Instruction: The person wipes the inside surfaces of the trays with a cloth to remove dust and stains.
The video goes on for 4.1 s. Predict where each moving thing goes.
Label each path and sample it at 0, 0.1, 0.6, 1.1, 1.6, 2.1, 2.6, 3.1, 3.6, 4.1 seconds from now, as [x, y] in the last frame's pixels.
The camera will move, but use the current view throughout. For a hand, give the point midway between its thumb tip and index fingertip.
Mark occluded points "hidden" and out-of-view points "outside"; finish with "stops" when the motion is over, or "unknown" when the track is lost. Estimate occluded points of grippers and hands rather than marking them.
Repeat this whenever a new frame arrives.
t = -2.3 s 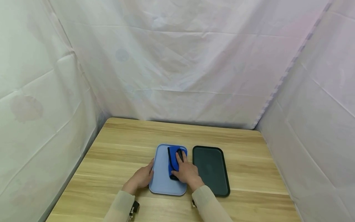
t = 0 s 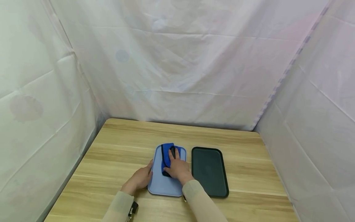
blue cleaning cloth with black trim: [170, 158] [169, 159] [167, 158] [165, 158] [164, 158] [163, 158] [162, 160] [161, 162] [161, 164] [161, 167]
right hand: [166, 160] [165, 160] [163, 160] [161, 160] [159, 160] [158, 160] [157, 162] [156, 164] [156, 167] [155, 170]

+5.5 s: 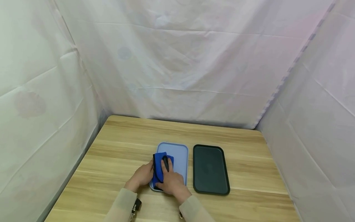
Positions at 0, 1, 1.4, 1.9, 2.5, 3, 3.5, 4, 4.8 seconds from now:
blue cleaning cloth with black trim: [163, 169] [168, 171] [170, 171] [173, 171] [176, 172] [177, 171] [177, 169] [177, 167] [178, 162]
right hand: [158, 173] [164, 175] [167, 176] [169, 176] [172, 176] [172, 175] [173, 173] [174, 170] [175, 164]

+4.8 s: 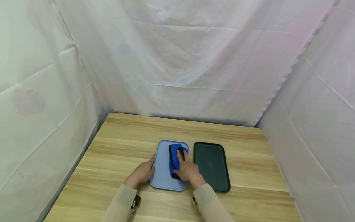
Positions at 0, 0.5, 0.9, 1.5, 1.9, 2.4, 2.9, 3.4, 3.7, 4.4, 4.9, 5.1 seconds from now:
blue cleaning cloth with black trim: [178, 160] [178, 157] [179, 156] [178, 155] [177, 154] [176, 154] [174, 153] [171, 153] [169, 153] [167, 153] stops
right hand: [175, 162] [175, 159] [175, 157] [175, 156] [174, 155] [172, 156] [170, 155] [167, 155] [165, 154] [162, 154] stops

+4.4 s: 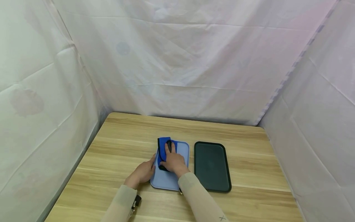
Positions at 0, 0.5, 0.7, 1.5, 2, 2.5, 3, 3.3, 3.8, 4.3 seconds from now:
blue cleaning cloth with black trim: [167, 153] [166, 153] [165, 154] [165, 157] [164, 160] [164, 162] [163, 163] [163, 163] [165, 161] [169, 159]
right hand: [163, 154] [161, 155] [161, 155] [160, 159] [159, 162] [159, 164] [158, 166] [160, 164] [162, 162] [167, 160]

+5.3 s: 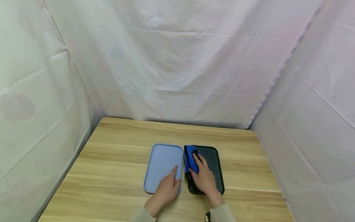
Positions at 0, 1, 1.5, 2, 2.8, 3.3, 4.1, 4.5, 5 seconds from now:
blue cleaning cloth with black trim: [192, 162] [204, 162] [207, 163] [207, 161] [202, 159] [200, 160] [200, 164] [200, 167] [200, 170]
left hand: [179, 173] [190, 180] [191, 183] [191, 183] stops
right hand: [191, 163] [201, 164] [202, 164] [203, 161] [197, 160] [196, 161] [195, 165] [195, 168] [195, 173]

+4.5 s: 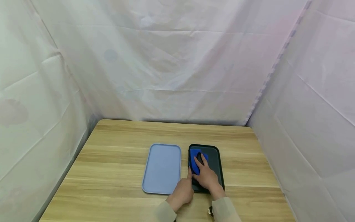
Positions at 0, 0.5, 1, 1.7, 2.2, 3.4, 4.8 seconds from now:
blue cleaning cloth with black trim: [198, 165] [198, 168] [198, 170] [201, 172] [206, 173] [211, 174] hidden
right hand: [193, 167] [193, 172] [194, 173] [199, 176] [204, 178] [210, 178] unknown

